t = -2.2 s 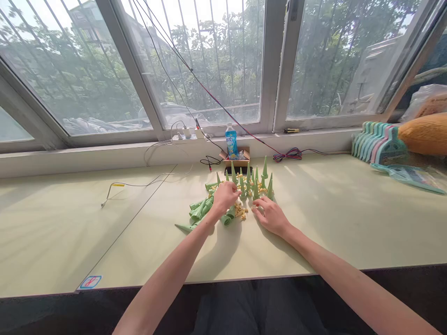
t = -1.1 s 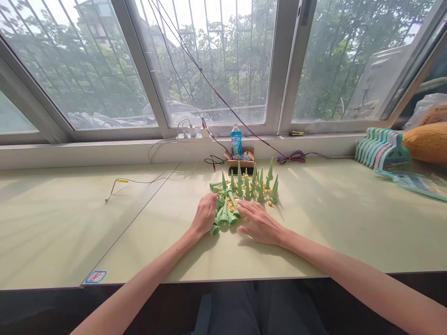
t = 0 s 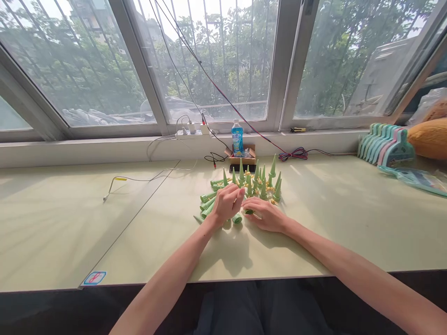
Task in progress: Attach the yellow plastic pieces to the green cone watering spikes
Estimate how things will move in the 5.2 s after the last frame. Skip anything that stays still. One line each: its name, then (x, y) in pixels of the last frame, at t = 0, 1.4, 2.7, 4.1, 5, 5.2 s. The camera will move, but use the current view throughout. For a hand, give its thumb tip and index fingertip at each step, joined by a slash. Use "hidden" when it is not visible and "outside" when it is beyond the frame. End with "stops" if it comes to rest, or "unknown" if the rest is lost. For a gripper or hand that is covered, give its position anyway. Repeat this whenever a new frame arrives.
small yellow plastic piece: hidden hidden (262, 193) (257, 203) stops
bunch of loose green cone spikes: (215, 207) (223, 198) (215, 203) stops
left hand: (243, 190)/(239, 204) (226, 214)/(228, 209) (257, 198)/(258, 185) (257, 196)/(253, 187) stops
right hand: (248, 215)/(241, 214) (257, 204)/(250, 200) (263, 193)/(268, 201) (258, 204)/(258, 206) stops

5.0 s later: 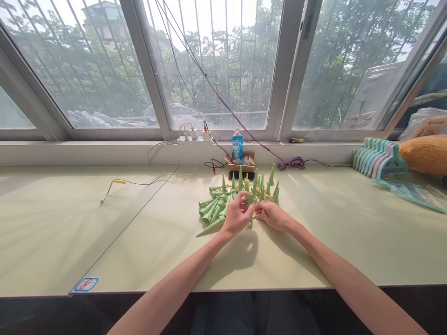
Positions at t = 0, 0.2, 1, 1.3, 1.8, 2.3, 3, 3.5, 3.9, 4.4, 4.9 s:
small yellow plastic piece: (255, 212) (254, 212) (254, 202) (254, 202) (254, 201) (254, 202) (254, 203) (255, 204) (254, 203) (255, 203) (257, 200)
right hand: (257, 215)/(257, 215) (256, 213)/(257, 215) (257, 202)/(258, 206) (257, 203)/(258, 204) (256, 203)/(258, 203) (257, 202)/(257, 203) (256, 203)/(258, 205) (258, 202)/(260, 210) (257, 201)/(259, 207) (257, 202)/(259, 211) (259, 198)/(263, 209)

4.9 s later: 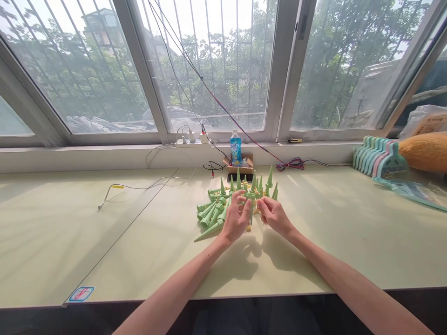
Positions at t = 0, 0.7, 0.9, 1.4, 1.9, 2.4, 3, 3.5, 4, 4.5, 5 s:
left hand: (251, 201)/(247, 193) (246, 197)/(252, 220) (247, 198)/(254, 217) (255, 204)/(258, 202) (254, 205)/(255, 199) (249, 198)/(251, 218) (255, 205)/(252, 206) (256, 209)/(251, 197) (245, 195)/(251, 216) (251, 199)/(249, 218) (257, 208)/(255, 205)

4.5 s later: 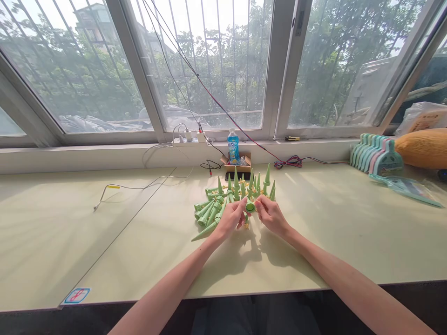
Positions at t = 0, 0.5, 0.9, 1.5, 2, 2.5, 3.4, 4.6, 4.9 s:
green cone watering spike: (250, 207) (249, 196) (252, 198) (254, 207) (251, 204) (250, 199) (251, 206) (252, 199) (252, 201)
left hand: (248, 198)/(247, 217) (254, 207)/(252, 205) (251, 202)/(250, 200) (253, 201)/(252, 218) (256, 209)/(251, 206) (245, 198)/(244, 206) (251, 201)/(249, 211) (252, 208)/(253, 200) (251, 207)/(253, 200)

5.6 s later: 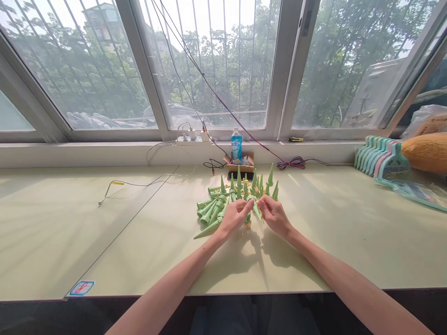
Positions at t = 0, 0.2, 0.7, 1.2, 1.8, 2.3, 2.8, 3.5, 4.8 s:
green cone watering spike: (256, 208) (257, 211) (253, 200) (251, 203) (255, 206) (254, 198) (255, 197) (257, 208) (254, 204)
left hand: (255, 201)/(252, 213) (257, 205)/(252, 208) (258, 207)/(254, 198) (247, 194)/(252, 219) (254, 200)/(249, 216) (259, 210)/(256, 204) (254, 203)/(253, 198) (258, 205)/(253, 210) (251, 197)/(258, 217)

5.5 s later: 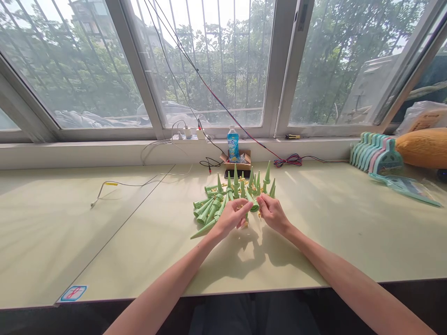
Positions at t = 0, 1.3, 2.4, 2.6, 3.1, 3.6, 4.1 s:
left hand: (253, 203)/(252, 211) (248, 196)/(249, 211) (257, 209)/(250, 208) (256, 210)/(253, 204) (257, 209)/(252, 201) (246, 194)/(251, 216) (249, 197)/(253, 215)

